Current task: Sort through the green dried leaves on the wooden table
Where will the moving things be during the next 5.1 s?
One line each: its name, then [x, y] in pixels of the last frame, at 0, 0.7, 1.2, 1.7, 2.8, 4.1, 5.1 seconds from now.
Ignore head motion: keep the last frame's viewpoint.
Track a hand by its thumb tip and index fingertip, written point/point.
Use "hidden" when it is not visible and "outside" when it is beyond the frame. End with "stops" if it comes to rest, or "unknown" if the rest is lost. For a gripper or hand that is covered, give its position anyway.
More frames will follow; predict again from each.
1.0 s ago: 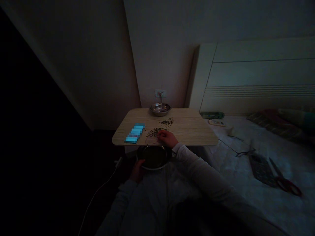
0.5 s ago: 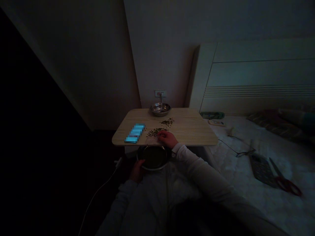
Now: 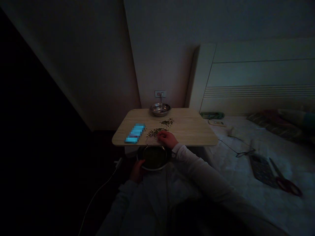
small clear plastic scraper: [153, 140] [164, 129] [155, 140] [159, 131] [161, 127] [175, 129] [168, 130]
right hand: [158, 138]/[156, 137] [169, 130]/[169, 128] [158, 139]/[156, 138] [162, 132]/[161, 130] [165, 128]/[164, 128] [178, 127]/[178, 127] [170, 129]/[170, 129]

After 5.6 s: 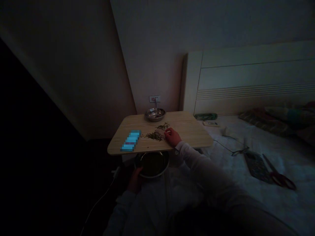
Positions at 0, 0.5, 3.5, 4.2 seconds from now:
small clear plastic scraper: [162, 133] [168, 134] [152, 144] [152, 144]
right hand: [164, 133]/[164, 133] [172, 133]/[172, 133] [156, 142]/[156, 142] [156, 144]/[156, 144]

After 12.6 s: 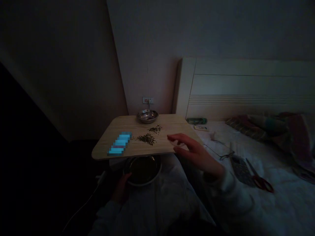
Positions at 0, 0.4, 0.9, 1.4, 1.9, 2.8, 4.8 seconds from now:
small clear plastic scraper: [171, 140] [173, 140] [174, 146] [153, 133] [147, 136] [146, 141] [141, 140]
right hand: [177, 151]/[172, 138] [174, 145]/[172, 140] [179, 151]/[174, 146] [155, 135]/[153, 131] [152, 138]/[147, 135] [150, 140]/[146, 139] [144, 142]/[142, 139]

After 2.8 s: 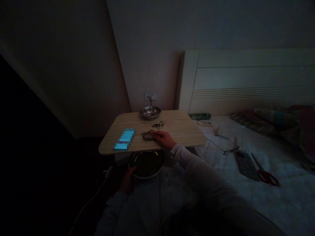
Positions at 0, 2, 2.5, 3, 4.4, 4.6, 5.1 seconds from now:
metal bowl with green contents: [146, 164] [146, 164] [145, 164] [145, 163] [148, 165] [149, 166] [156, 161]
small clear plastic scraper: [149, 136] [145, 136] [142, 138] [140, 142] [164, 126] [159, 133] [159, 133]
left hand: [138, 171]/[135, 167] [138, 174]/[135, 168] [136, 168]/[135, 167] [136, 167]/[135, 164] [137, 167]/[137, 163] [139, 168]/[140, 165] [145, 164]/[146, 159]
right hand: [153, 136]/[150, 134] [147, 138]/[145, 135] [145, 139]/[144, 137] [143, 143]/[141, 140] [168, 129]/[168, 127] [164, 133]/[163, 131] [163, 134]/[162, 132]

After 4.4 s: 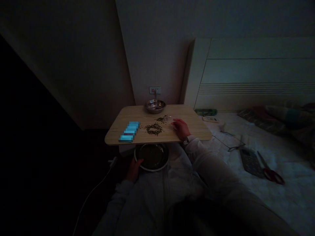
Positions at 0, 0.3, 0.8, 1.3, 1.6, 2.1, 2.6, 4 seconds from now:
metal bowl with green contents: [152, 157] [153, 158] [159, 154] [158, 157] [158, 157] [158, 157] hidden [159, 156]
small clear plastic scraper: [169, 120] [164, 127] [163, 127] [162, 129] [163, 130] [161, 131] [165, 130] [161, 135]
left hand: [142, 159]/[142, 155] [143, 159]/[144, 157] [149, 156]/[150, 152] [147, 161]/[148, 156] stops
right hand: [172, 123]/[173, 121] [168, 127]/[167, 125] [168, 128]/[166, 126] [167, 130]/[165, 128] [167, 129]/[165, 128] [165, 132]/[164, 131] [169, 130]/[168, 130] [166, 134]/[164, 132]

